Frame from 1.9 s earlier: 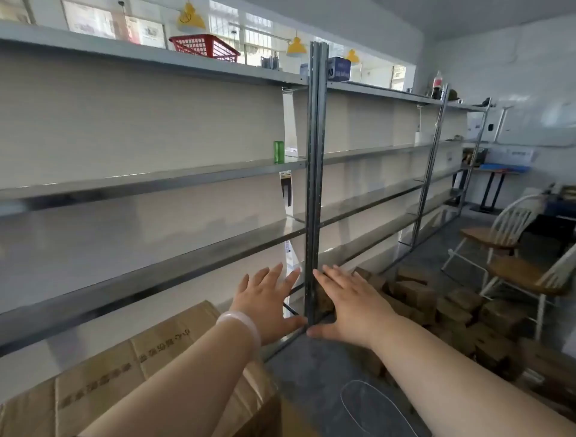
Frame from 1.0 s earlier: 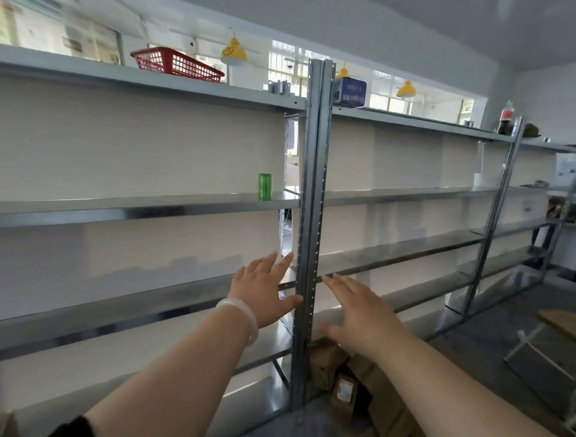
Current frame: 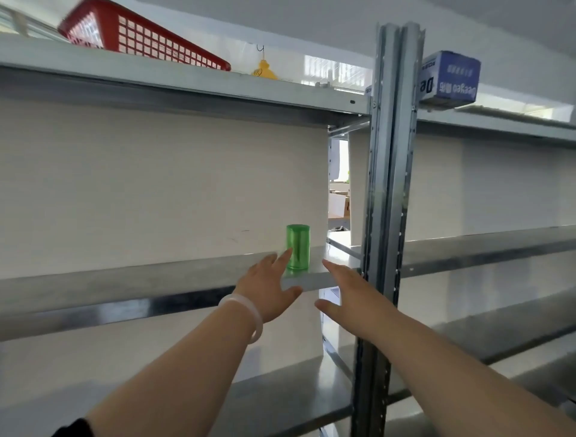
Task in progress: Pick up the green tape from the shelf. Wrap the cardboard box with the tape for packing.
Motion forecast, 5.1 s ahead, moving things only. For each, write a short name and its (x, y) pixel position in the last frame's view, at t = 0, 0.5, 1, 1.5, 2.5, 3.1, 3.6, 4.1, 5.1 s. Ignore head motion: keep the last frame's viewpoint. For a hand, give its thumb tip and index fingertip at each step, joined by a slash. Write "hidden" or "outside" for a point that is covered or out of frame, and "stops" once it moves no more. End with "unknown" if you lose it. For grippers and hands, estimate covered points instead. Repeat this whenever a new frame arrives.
green tape roll: (298, 248) (298, 249) (230, 249) outside hidden hidden hidden hidden hidden
left hand: (299, 285)/(288, 246) (293, 248)/(281, 228) (227, 254)/(212, 239) outside unknown
right hand: (314, 298)/(323, 255) (300, 242)/(308, 219) (233, 247)/(235, 219) unknown

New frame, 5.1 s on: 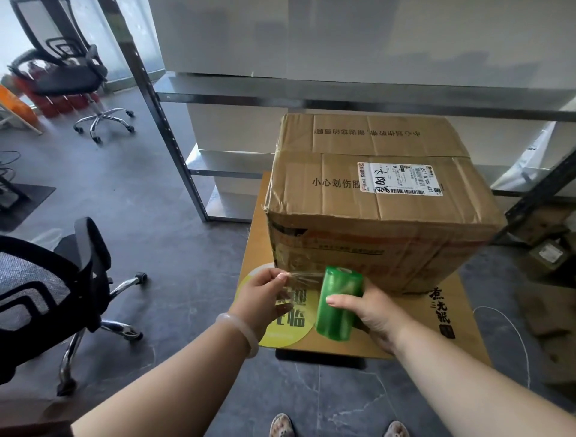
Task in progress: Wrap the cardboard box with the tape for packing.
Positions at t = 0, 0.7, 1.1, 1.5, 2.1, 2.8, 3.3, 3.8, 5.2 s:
green tape roll: (339, 303) (350, 281) (350, 277) (350, 275) (352, 274) (360, 280) (364, 280) (397, 286) (490, 260)
left hand: (285, 275)/(291, 280) (270, 251)/(273, 253) (277, 250)/(273, 260) (277, 250)/(278, 250) (322, 259)/(277, 245) (322, 256)/(281, 234) (377, 273)/(330, 283) (401, 279)/(344, 294) (499, 261)/(438, 289)
right hand: (325, 305)/(328, 281) (323, 285)/(352, 256) (324, 281)/(352, 256) (322, 282)/(352, 254) (329, 288)/(353, 255) (341, 295)/(358, 260) (355, 294)/(357, 264) (400, 311)/(389, 265) (511, 283)/(499, 240)

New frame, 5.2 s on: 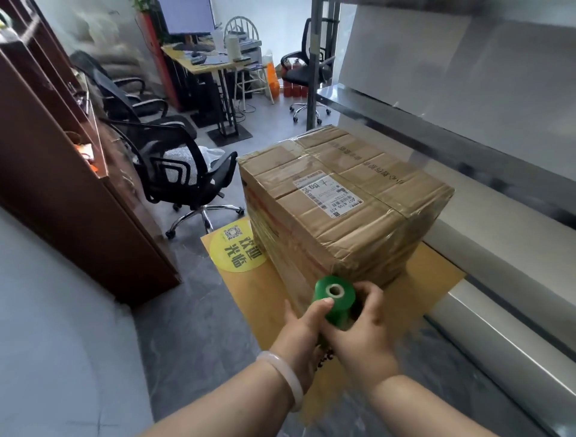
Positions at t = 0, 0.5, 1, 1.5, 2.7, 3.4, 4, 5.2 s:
green tape roll: (334, 300) (380, 307) (419, 275) (443, 269) (467, 209) (457, 200) (447, 212) (441, 201)
left hand: (334, 303)/(293, 295) (378, 302)/(319, 289) (433, 265)/(350, 277) (441, 253)/(353, 276) (477, 201)/(414, 257) (475, 191)/(416, 217) (469, 201)/(409, 231) (445, 178)/(444, 239)
right hand: (314, 316)/(349, 289) (357, 329)/(375, 279) (411, 296)/(410, 253) (452, 294)/(430, 246) (481, 227)/(465, 194) (487, 212)/(445, 194) (473, 197)/(445, 192) (445, 157)/(446, 179)

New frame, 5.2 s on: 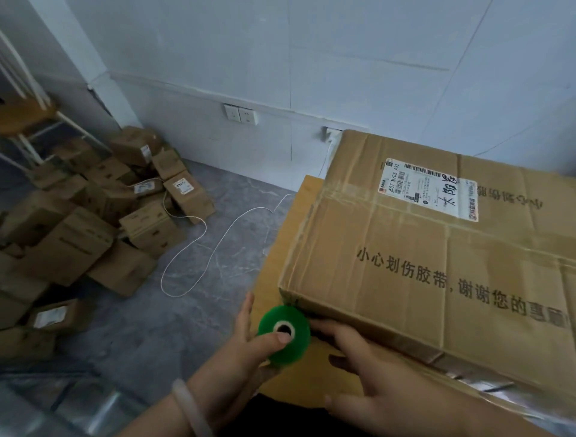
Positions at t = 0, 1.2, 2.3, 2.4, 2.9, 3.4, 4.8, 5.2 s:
green tape roll: (284, 335) outside outside outside outside outside outside outside
left hand: (296, 358)/(263, 282) outside/(349, 351) outside outside outside outside outside/(562, 305) outside/(575, 267)
right hand: (317, 405)/(296, 315) outside/(470, 420) outside outside outside outside outside outside

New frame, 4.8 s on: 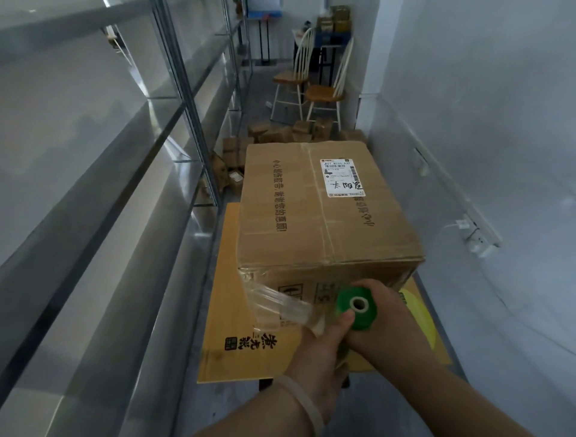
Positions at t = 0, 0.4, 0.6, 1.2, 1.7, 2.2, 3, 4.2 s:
green tape roll: (355, 311) (380, 308) (398, 294) (421, 295) (447, 272) (432, 272) (427, 235) (397, 221)
left hand: (362, 310)/(331, 311) (369, 293)/(360, 298) (386, 277)/(346, 295) (440, 276)/(347, 294) (462, 260)/(348, 292) (440, 262)/(374, 300) (454, 221)/(388, 267) (395, 221)/(379, 242)
right hand: (337, 329)/(348, 287) (371, 340)/(371, 282) (391, 327)/(394, 283) (435, 332)/(404, 266) (445, 314)/(442, 255) (458, 299)/(418, 256) (444, 259)/(421, 231) (421, 228)/(391, 220)

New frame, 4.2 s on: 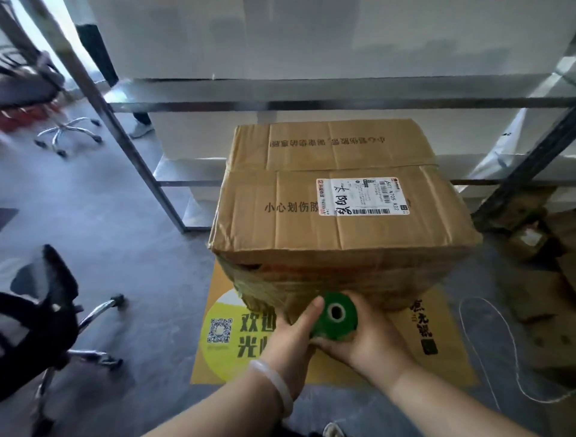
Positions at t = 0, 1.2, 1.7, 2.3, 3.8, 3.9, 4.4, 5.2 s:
green tape roll: (334, 316) (385, 313) (418, 314) (436, 311) (454, 236) (456, 230) (441, 217) (426, 184)
left hand: (330, 309)/(309, 295) (391, 304)/(345, 290) (440, 299)/(369, 294) (434, 311)/(363, 324) (449, 237)/(427, 248) (461, 227)/(423, 247) (446, 215)/(413, 230) (433, 170)/(400, 231)
right hand: (310, 341)/(327, 297) (394, 345)/(374, 282) (434, 348)/(406, 294) (451, 345)/(441, 298) (482, 252)/(445, 220) (479, 248)/(444, 217) (462, 231)/(428, 210) (453, 187)/(420, 180)

